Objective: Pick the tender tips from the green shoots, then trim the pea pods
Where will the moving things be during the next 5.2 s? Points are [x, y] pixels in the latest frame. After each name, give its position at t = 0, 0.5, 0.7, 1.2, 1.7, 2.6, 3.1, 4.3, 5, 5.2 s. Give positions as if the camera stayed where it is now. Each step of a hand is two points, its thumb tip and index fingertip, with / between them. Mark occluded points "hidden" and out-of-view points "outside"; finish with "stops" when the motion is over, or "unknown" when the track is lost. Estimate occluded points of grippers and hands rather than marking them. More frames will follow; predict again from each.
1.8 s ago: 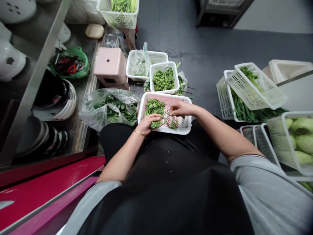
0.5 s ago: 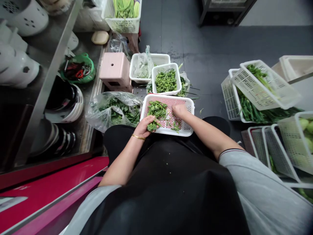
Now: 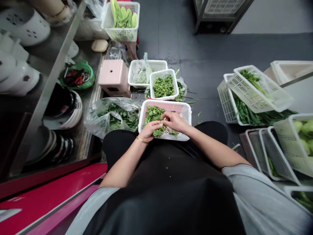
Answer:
bunch of green shoot tips: [158, 131] [165, 86] hidden hidden hidden hidden hidden hidden hidden hidden
bunch of green shoot tips: hidden hidden hidden hidden hidden hidden [165, 131] [158, 127] [132, 124] [144, 126]
left hand: [164, 125]/[164, 125] [166, 77]/[163, 80] [163, 78]/[160, 81] [145, 120]/[143, 117] [163, 129]/[160, 114] [161, 123]/[163, 118] [170, 127]/[168, 131] [160, 127]/[159, 132] [135, 116]/[137, 118] [147, 122]/[149, 121]
right hand: [162, 121]/[163, 120] [193, 102]/[192, 105] [192, 102]/[191, 105] [152, 120]/[150, 111] unknown

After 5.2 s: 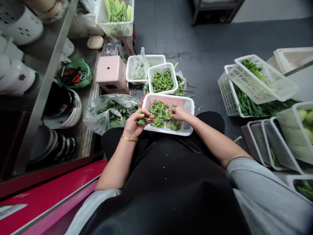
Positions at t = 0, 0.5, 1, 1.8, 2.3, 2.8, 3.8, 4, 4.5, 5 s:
bunch of green shoot tips: [142, 120] [162, 123] [142, 123] [140, 123] [159, 127] [154, 138] [143, 127] [149, 127] [159, 129] [159, 136]
left hand: [145, 115]/[147, 114] [167, 124]/[164, 126] [143, 114]/[147, 119] [141, 120]/[142, 118] [165, 123]/[164, 121] [161, 134]/[160, 137] [144, 122]/[145, 117] [153, 121]/[155, 118] [163, 130]/[161, 133] [163, 137]/[163, 139]
right hand: [170, 116]/[172, 117] [165, 123]/[169, 124] [170, 123]/[171, 123] [169, 126]/[170, 126] [165, 120]/[165, 121] [163, 132]/[163, 131] [175, 114]/[175, 115] [173, 116]/[175, 116] [163, 130]/[166, 130] [163, 134]/[165, 135]

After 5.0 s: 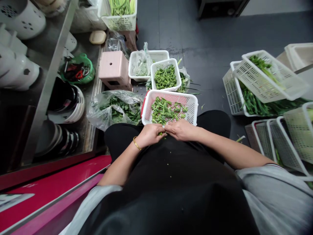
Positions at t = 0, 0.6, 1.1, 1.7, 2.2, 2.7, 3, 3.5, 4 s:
bunch of green shoot tips: [162, 133] [144, 121] [157, 119] [163, 133] [147, 121] [162, 123] [158, 139] [145, 123] [163, 75]
left hand: [166, 134]/[166, 136] [147, 115]/[145, 113] [163, 118]/[163, 117] [165, 133]/[165, 135] [151, 114]/[151, 115] [169, 121]/[169, 119] [167, 137]/[167, 136] [148, 117]/[148, 115] unknown
right hand: [166, 131]/[168, 132] [175, 112]/[172, 113] [172, 118]/[171, 117] [166, 129]/[170, 135] [162, 104]/[167, 107] [166, 115]/[167, 114] [171, 131]/[170, 131] [169, 132]/[173, 138] [174, 134]/[174, 133]

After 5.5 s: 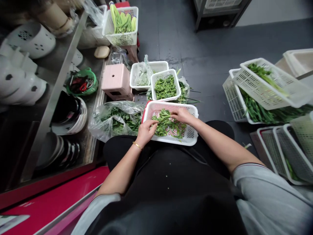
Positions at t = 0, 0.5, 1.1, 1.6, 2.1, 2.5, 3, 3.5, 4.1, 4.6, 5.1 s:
bunch of green shoot tips: [164, 117] [167, 115] [161, 126] [138, 127] [151, 122] [162, 122] [162, 128] [158, 131] [154, 127] [161, 146] [157, 138]
left hand: [157, 125]/[159, 124] [168, 118]/[169, 119] [159, 133]/[160, 130] [138, 116]/[140, 124] [158, 117]/[158, 118] [168, 122]/[168, 120] [168, 124]/[166, 128] [163, 127]/[162, 129] [160, 126]/[160, 122] [168, 148]/[167, 149] [159, 135]/[160, 139]
right hand: [170, 116]/[170, 117] [173, 112]/[172, 112] [162, 125]/[163, 130] [170, 134]/[170, 131] [170, 129]/[169, 129] [169, 121]/[166, 122] [171, 125]/[170, 125] [173, 125]/[175, 130] [168, 128]/[169, 128] [169, 145]/[172, 147] [160, 134]/[164, 140]

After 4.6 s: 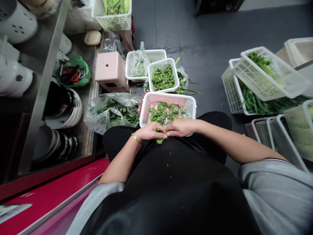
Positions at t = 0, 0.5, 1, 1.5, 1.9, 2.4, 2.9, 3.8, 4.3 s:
bunch of green shoot tips: [160, 136] [156, 129] [155, 124] [126, 117] [147, 117] [137, 118] [149, 115] [153, 121] [137, 120]
left hand: [167, 138]/[165, 139] [157, 125]/[159, 129] [156, 117]/[157, 122] [127, 110]/[126, 113] [151, 110]/[153, 111] [140, 114]/[140, 112] [157, 114]/[157, 110] [155, 121]/[154, 120] [141, 118]/[141, 112]
right hand: [168, 135]/[171, 137] [159, 124]/[163, 130] [155, 130]/[158, 133] [158, 113]/[158, 111] [163, 108]/[162, 110] [166, 112]/[164, 113] [172, 110]/[173, 109] [161, 120]/[163, 126] [164, 121]/[167, 121]

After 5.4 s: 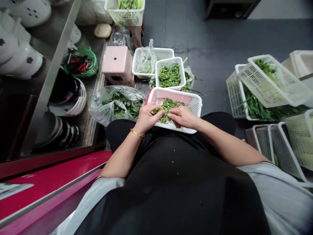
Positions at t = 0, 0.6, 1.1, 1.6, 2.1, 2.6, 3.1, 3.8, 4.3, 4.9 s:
bunch of green shoot tips: [157, 112] [143, 110] [143, 110] [153, 108] [149, 113] [162, 114] [164, 122] [163, 117] [173, 68] hidden
left hand: [165, 114]/[162, 113] [148, 106]/[147, 105] [144, 100]/[145, 106] [157, 106]/[154, 102] [156, 112]/[157, 105] [167, 118]/[167, 115] [170, 123]/[169, 122] [165, 115]/[168, 115] unknown
right hand: [168, 115]/[170, 121] [162, 118]/[161, 117] [157, 116]/[161, 118] [160, 111]/[162, 113] [172, 114]/[175, 114] [168, 111]/[168, 110] [170, 115]/[171, 113] [183, 109]/[183, 113] [187, 131]/[184, 133] [187, 124]/[185, 125]

